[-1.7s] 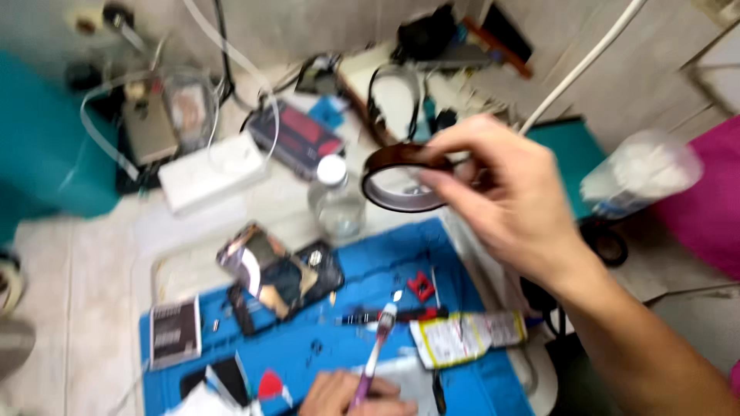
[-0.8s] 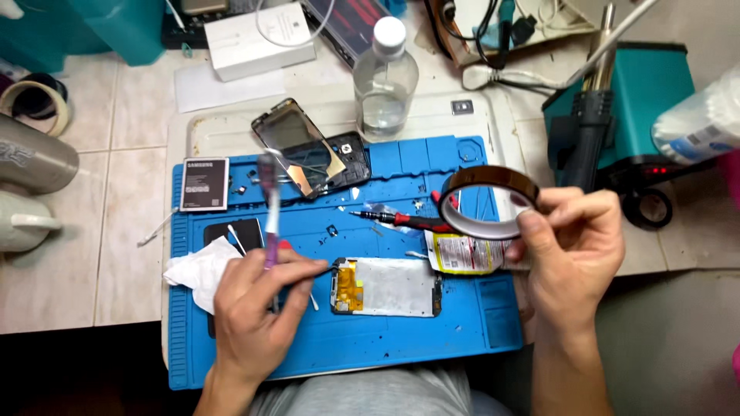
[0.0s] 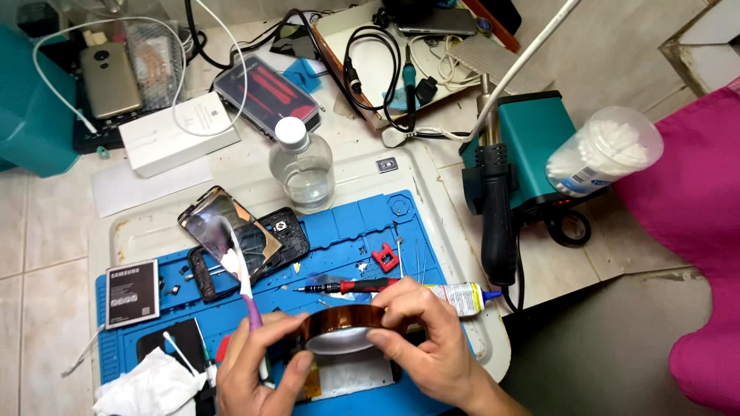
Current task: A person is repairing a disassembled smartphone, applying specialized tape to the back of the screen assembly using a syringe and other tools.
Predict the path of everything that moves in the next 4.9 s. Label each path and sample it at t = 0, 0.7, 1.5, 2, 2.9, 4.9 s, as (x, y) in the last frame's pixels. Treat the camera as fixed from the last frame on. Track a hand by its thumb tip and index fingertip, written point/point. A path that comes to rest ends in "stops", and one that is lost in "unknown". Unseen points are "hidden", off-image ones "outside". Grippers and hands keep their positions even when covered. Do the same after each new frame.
amber Kapton tape roll: (342, 329) (324, 339) (382, 292) (343, 299) (335, 319) hidden
purple and white toothbrush: (249, 300) (218, 318) (227, 320) (236, 361) (264, 359) hidden
left hand: (305, 351)/(302, 319) (292, 352)/(289, 324) (286, 352)/(294, 337) (290, 385)/(290, 377) (303, 383)/(313, 379) unknown
right hand: (374, 332)/(387, 322) (334, 349)/(329, 314) (411, 328)/(411, 300) (366, 339)/(374, 316) (353, 362)/(362, 333) (343, 321)/(353, 337)

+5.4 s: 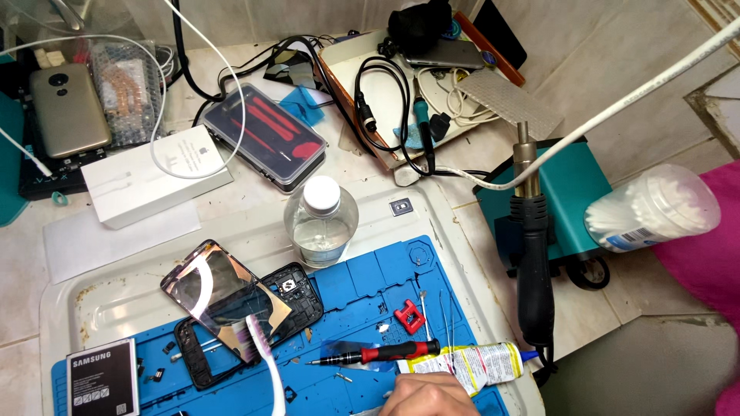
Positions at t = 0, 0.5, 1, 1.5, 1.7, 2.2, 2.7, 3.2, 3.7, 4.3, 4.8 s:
amber Kapton tape roll: hidden outside (394, 390) (380, 402) (388, 409) outside outside outside outside outside outside
purple and white toothbrush: hidden (289, 398) outside outside (293, 413) (265, 404) stops
right hand: (372, 373)/(377, 401) outside outside outside/(424, 381) outside/(430, 375) outside/(409, 396) outside outside outside outside outside

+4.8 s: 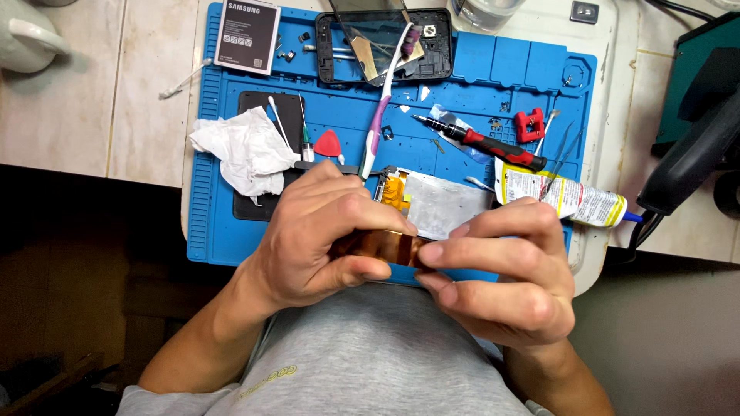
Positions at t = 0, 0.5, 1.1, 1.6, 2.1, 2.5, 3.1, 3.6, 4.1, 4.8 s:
amber Kapton tape roll: (382, 247) (400, 264) (409, 271) (408, 262) (411, 261) (423, 270) (424, 263) (418, 257) (417, 253) (401, 215)
left hand: (383, 275)/(404, 227) (394, 254)/(423, 248) (411, 256)/(434, 254) (409, 258)/(429, 250) (409, 270)/(431, 253) (415, 271)/(439, 263) (419, 267)/(441, 255) (414, 270)/(435, 249) (415, 270)/(434, 243) (425, 258)/(401, 221)
right hand: (425, 271)/(454, 292) (422, 278)/(455, 284) (436, 269)/(458, 271) (429, 275)/(490, 283) (425, 283)/(495, 297) (425, 298)/(486, 300) (429, 294)/(505, 289) (423, 289)/(496, 294) (433, 290)/(497, 279) (439, 220)/(483, 205)

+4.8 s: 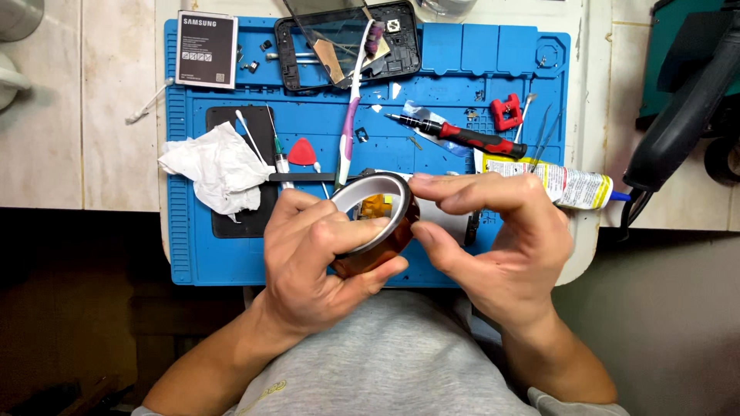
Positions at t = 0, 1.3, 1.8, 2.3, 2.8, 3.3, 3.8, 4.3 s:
amber Kapton tape roll: (373, 222) (373, 228) (373, 226) (370, 220) (358, 202) (361, 204) (351, 203) (356, 213)
left hand: (402, 264)/(375, 228) (403, 259)/(380, 225) (405, 260)/(381, 227) (409, 259)/(383, 226) (408, 231)/(389, 216) (408, 220)/(392, 217) (399, 233)/(377, 218) (401, 243)/(385, 229)
right hand: (414, 224)/(456, 204) (414, 213)/(468, 179) (415, 211)/(463, 178) (426, 208)/(449, 179) (418, 200)/(424, 205) (422, 202)/(432, 215) (433, 204)/(441, 205) (411, 225)/(421, 228)

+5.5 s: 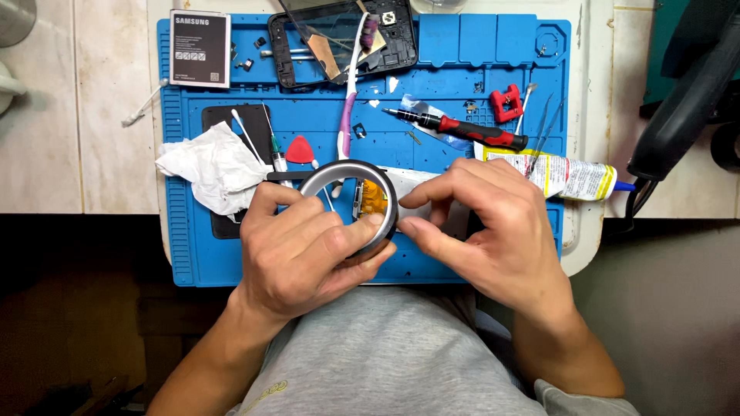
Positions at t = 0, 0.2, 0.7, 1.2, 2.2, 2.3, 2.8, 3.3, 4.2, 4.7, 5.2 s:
amber Kapton tape roll: (348, 211) (347, 212) (350, 213) (356, 211) (354, 208) (350, 209) (348, 215) (354, 219) (356, 241) stops
left hand: (396, 238)/(371, 226) (395, 234)/(370, 227) (398, 230)/(373, 227) (400, 221)/(378, 227) (394, 233)/(372, 222) (390, 234)/(370, 220) (385, 235)/(361, 222) (394, 240)/(366, 229) (336, 245)/(332, 233) (339, 219)/(344, 226) (341, 215)/(349, 221)
right hand: (403, 219)/(411, 207) (400, 214)/(408, 205) (408, 207)/(417, 218) (418, 212)/(425, 215) (429, 206)/(437, 207) (413, 214)/(427, 207) (414, 207)/(424, 212) (402, 216)/(412, 222) (419, 239)/(430, 200) (397, 241)/(397, 233) (395, 250)/(389, 237)

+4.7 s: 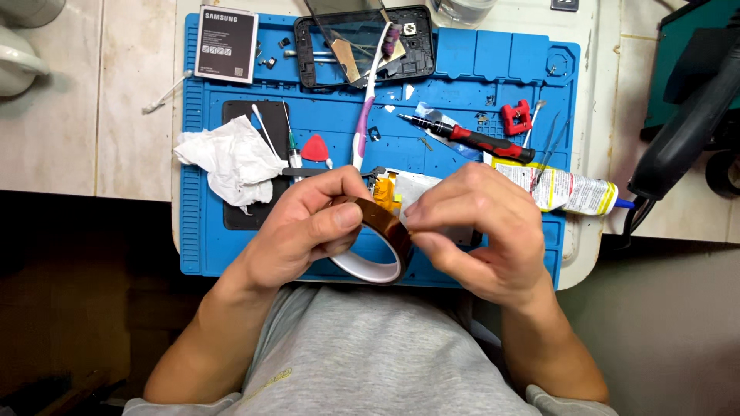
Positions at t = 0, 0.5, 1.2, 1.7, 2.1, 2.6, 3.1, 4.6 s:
amber Kapton tape roll: (370, 240) (369, 237) (371, 237) (398, 198) (383, 203) (355, 200) (329, 208) (323, 223)
left hand: (356, 209)/(357, 219) (357, 207)/(363, 214) (354, 202)/(362, 215) (391, 266)/(355, 199) (404, 228)/(384, 197) (394, 198)/(381, 189) (367, 208)/(353, 185) (325, 234)/(314, 238)
right hand: (411, 234)/(411, 226) (409, 242)/(403, 230) (412, 232)/(409, 224) (429, 197)/(438, 195) (434, 194)/(442, 200) (434, 200)/(439, 210) (410, 193)/(415, 194) (325, 224)/(345, 214)

